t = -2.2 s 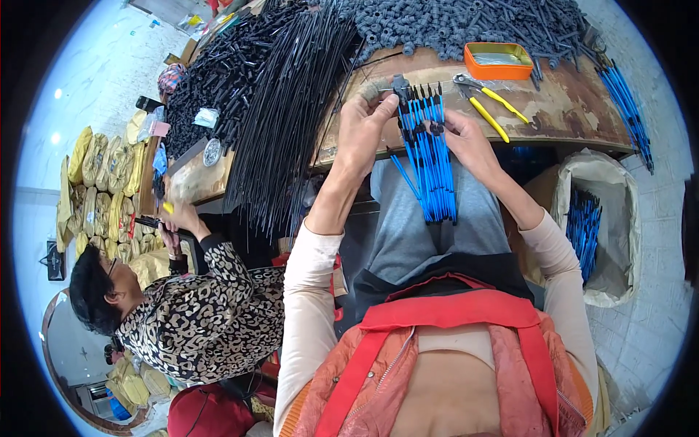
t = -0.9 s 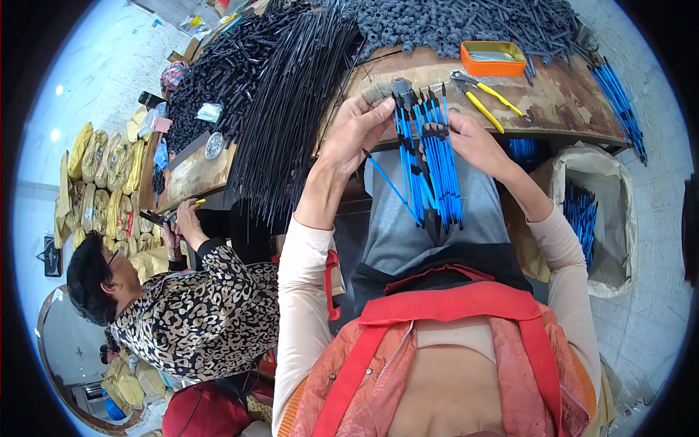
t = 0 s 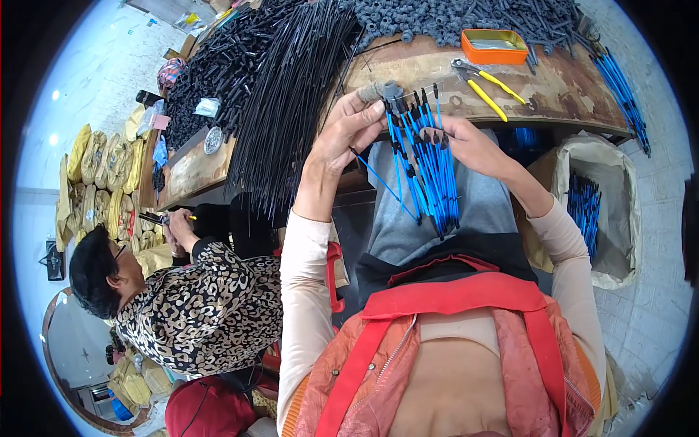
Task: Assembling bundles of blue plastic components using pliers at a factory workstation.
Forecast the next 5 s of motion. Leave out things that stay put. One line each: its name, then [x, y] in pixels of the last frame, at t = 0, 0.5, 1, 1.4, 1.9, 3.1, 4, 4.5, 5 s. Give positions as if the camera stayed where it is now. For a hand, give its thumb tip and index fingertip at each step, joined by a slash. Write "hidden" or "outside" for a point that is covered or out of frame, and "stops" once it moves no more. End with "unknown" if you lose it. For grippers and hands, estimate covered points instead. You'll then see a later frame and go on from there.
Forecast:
bundle of blue umbrella ribs with gray hub: [424, 160] [426, 173] [414, 179] [418, 174] [425, 185] [421, 189] [418, 206] [412, 218] [393, 219]
left hand: [383, 106]/[398, 91] [386, 121]/[391, 100] [387, 130]/[384, 128] [383, 120]/[392, 112] [408, 134]/[409, 128] [407, 136]/[405, 133] [404, 157]/[411, 147] [395, 174]/[395, 165] [391, 192]/[389, 169]
right hand: [430, 142]/[411, 140] [428, 156]/[425, 162] [419, 161]/[414, 164] [420, 154]/[422, 161] [423, 169]/[420, 174] [429, 171]/[435, 171] [418, 193]/[422, 198] [420, 202]/[418, 194] [404, 206]/[399, 195]

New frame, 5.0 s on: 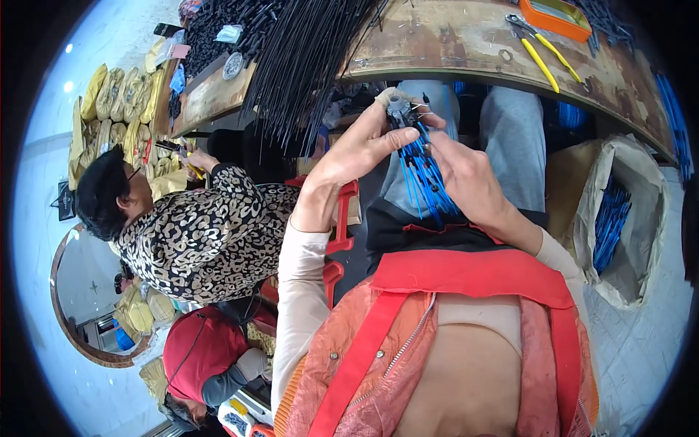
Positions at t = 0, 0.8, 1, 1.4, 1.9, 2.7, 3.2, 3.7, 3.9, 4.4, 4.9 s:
bundle of blue umbrella ribs with gray hub: [419, 164] [396, 190] [388, 198] [395, 208] [437, 217] [432, 201] [431, 205] [436, 200] [437, 197] [432, 188] [431, 202]
yellow-handled pliers: [540, 47] [540, 47] [540, 47] [540, 47] [528, 90] [487, 150] [500, 191] [500, 182] [496, 182] [488, 169] [490, 200]
left hand: [422, 133]/[424, 109] [386, 167]/[383, 153] [378, 177]/[374, 164] [395, 185]/[387, 181] [451, 195]/[447, 190] [452, 170]/[442, 160] [451, 194]/[451, 180] [463, 184]/[475, 163] [462, 178]/[473, 162] [455, 170]/[466, 150] [450, 191]/[450, 174]
right hand: [434, 152]/[430, 138] [407, 170]/[401, 159] [394, 181]/[390, 171] [412, 196]/[404, 188] [531, 112]/[542, 96] [512, 163]/[477, 126] [513, 231]/[508, 198] [512, 211]/[503, 180] [502, 217]/[502, 187] [498, 197]/[500, 162] [496, 184]/[484, 212]

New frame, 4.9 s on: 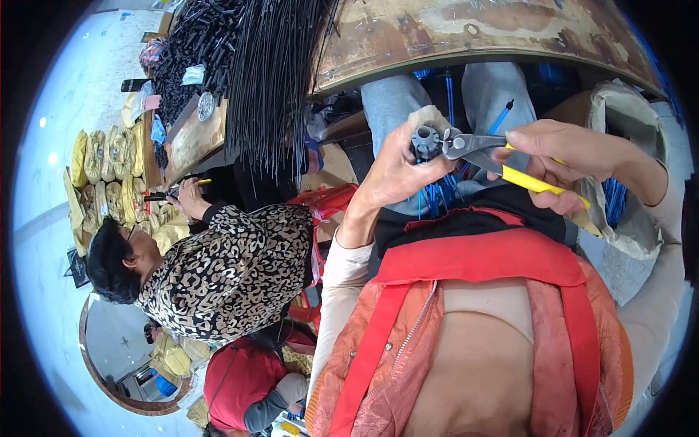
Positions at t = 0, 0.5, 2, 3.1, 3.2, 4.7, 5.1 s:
bundle of blue umbrella ribs with gray hub: [435, 180] [436, 179] [421, 170] [427, 169] [424, 167] [415, 177] [413, 170]
yellow-handled pliers: [505, 160] [501, 145] [471, 150] [537, 88] [540, 93] [430, 141] [417, 132]
left hand: [453, 161]/[447, 140] [460, 150]/[454, 135] [452, 153]/[445, 127] [460, 149]/[440, 103] [455, 148]/[435, 100] [439, 161]/[434, 119] [439, 153]/[432, 113]
right hand: [506, 138]/[500, 175] [513, 145]/[505, 124] [521, 156]/[490, 133] [553, 128]/[551, 94] [555, 130]/[550, 93] [496, 135]/[447, 111] [487, 126]/[436, 104]

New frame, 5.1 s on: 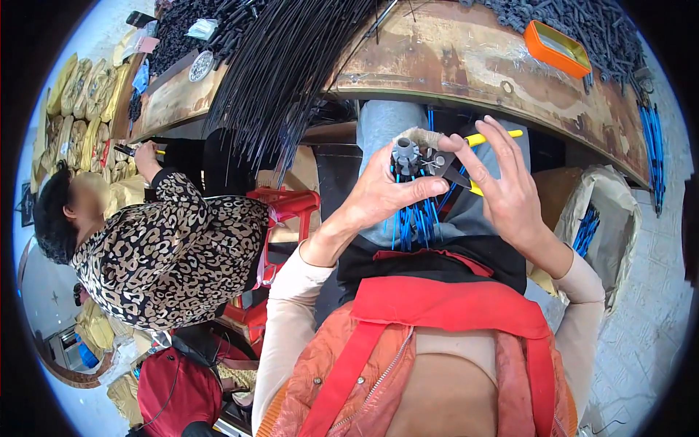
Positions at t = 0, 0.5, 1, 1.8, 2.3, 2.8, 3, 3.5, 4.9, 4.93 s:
bundle of blue umbrella ribs with gray hub: [413, 199] [424, 209] [445, 214] [441, 214] [428, 221] [422, 225] [427, 222] [417, 212] [490, 136] [494, 133]
yellow-handled pliers: [467, 162] [501, 206] [512, 223] [513, 206] [500, 213] [482, 228] [500, 220] [485, 196] [573, 100] [573, 100]
left hand: [448, 189]/[448, 147] [460, 230]/[466, 172] [481, 240]/[490, 196] [477, 244]/[485, 196] [467, 232]/[471, 181] [457, 231]/[449, 201] [465, 219]/[453, 198] [451, 191]/[440, 178] [384, 76]/[412, 81] [397, 78]/[430, 84]
right hand: [490, 175]/[456, 140] [505, 232]/[483, 189] [523, 244]/[515, 206] [528, 248]/[529, 206] [524, 231]/[527, 204] [500, 229]/[496, 245] [514, 218]/[518, 242] [501, 203]/[505, 212] [490, 155]/[513, 89] [492, 151]/[512, 92]

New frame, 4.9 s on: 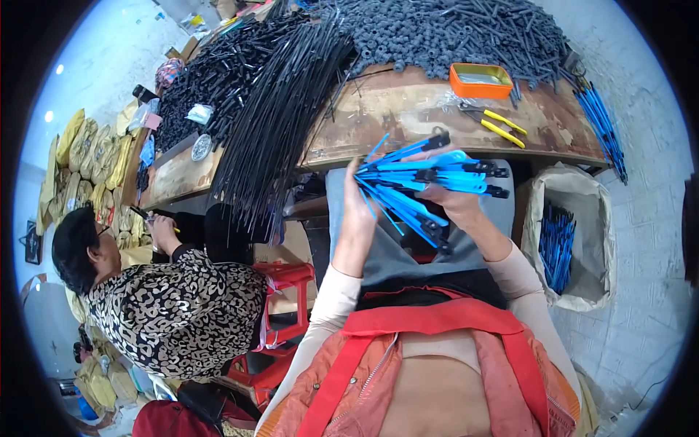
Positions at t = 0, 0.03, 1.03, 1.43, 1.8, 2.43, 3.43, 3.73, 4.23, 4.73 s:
bundle of blue umbrella ribs with gray hub: [421, 184] [421, 180] [417, 281] [410, 263] [392, 248] [370, 253] [339, 283] [342, 286] [373, 264] [385, 264]
left hand: [341, 156]/[362, 156] [350, 157]/[375, 155] [411, 292]/[404, 259] [411, 267]/[404, 238] [394, 249]/[394, 223] [372, 253]/[374, 227] [289, 281]/[310, 275] [292, 288]/[313, 288] [361, 262]/[373, 242] [379, 265]/[384, 246]
right hand: [409, 197]/[413, 146] [408, 193]/[411, 149] [420, 280]/[414, 261] [422, 259]/[416, 221] [406, 250]/[396, 209] [398, 241]/[381, 217] [410, 241]/[398, 240] [416, 229]/[411, 228] [391, 233]/[390, 230] [392, 244]/[391, 236]

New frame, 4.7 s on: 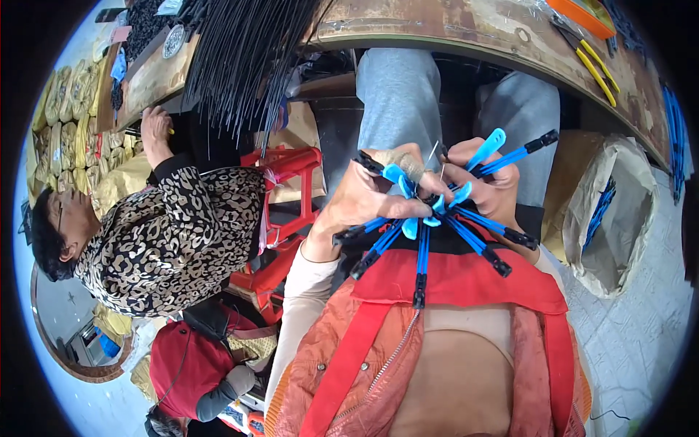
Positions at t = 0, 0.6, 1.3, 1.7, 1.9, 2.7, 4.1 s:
bundle of blue umbrella ribs with gray hub: [431, 208] [438, 219] [442, 207] [453, 152] [463, 125] [448, 104] [431, 126]
left hand: [425, 214]/[438, 186] [432, 225]/[437, 202] [436, 209]/[438, 186] [451, 152]/[439, 132] [444, 125]/[449, 116] [430, 97]/[433, 93] [403, 119]/[411, 89]
right hand: [444, 175]/[444, 163] [452, 197]/[456, 185] [455, 197]/[455, 185] [464, 138]/[453, 132] [481, 101]/[464, 109] [461, 80]/[458, 87] [457, 85]/[443, 86]

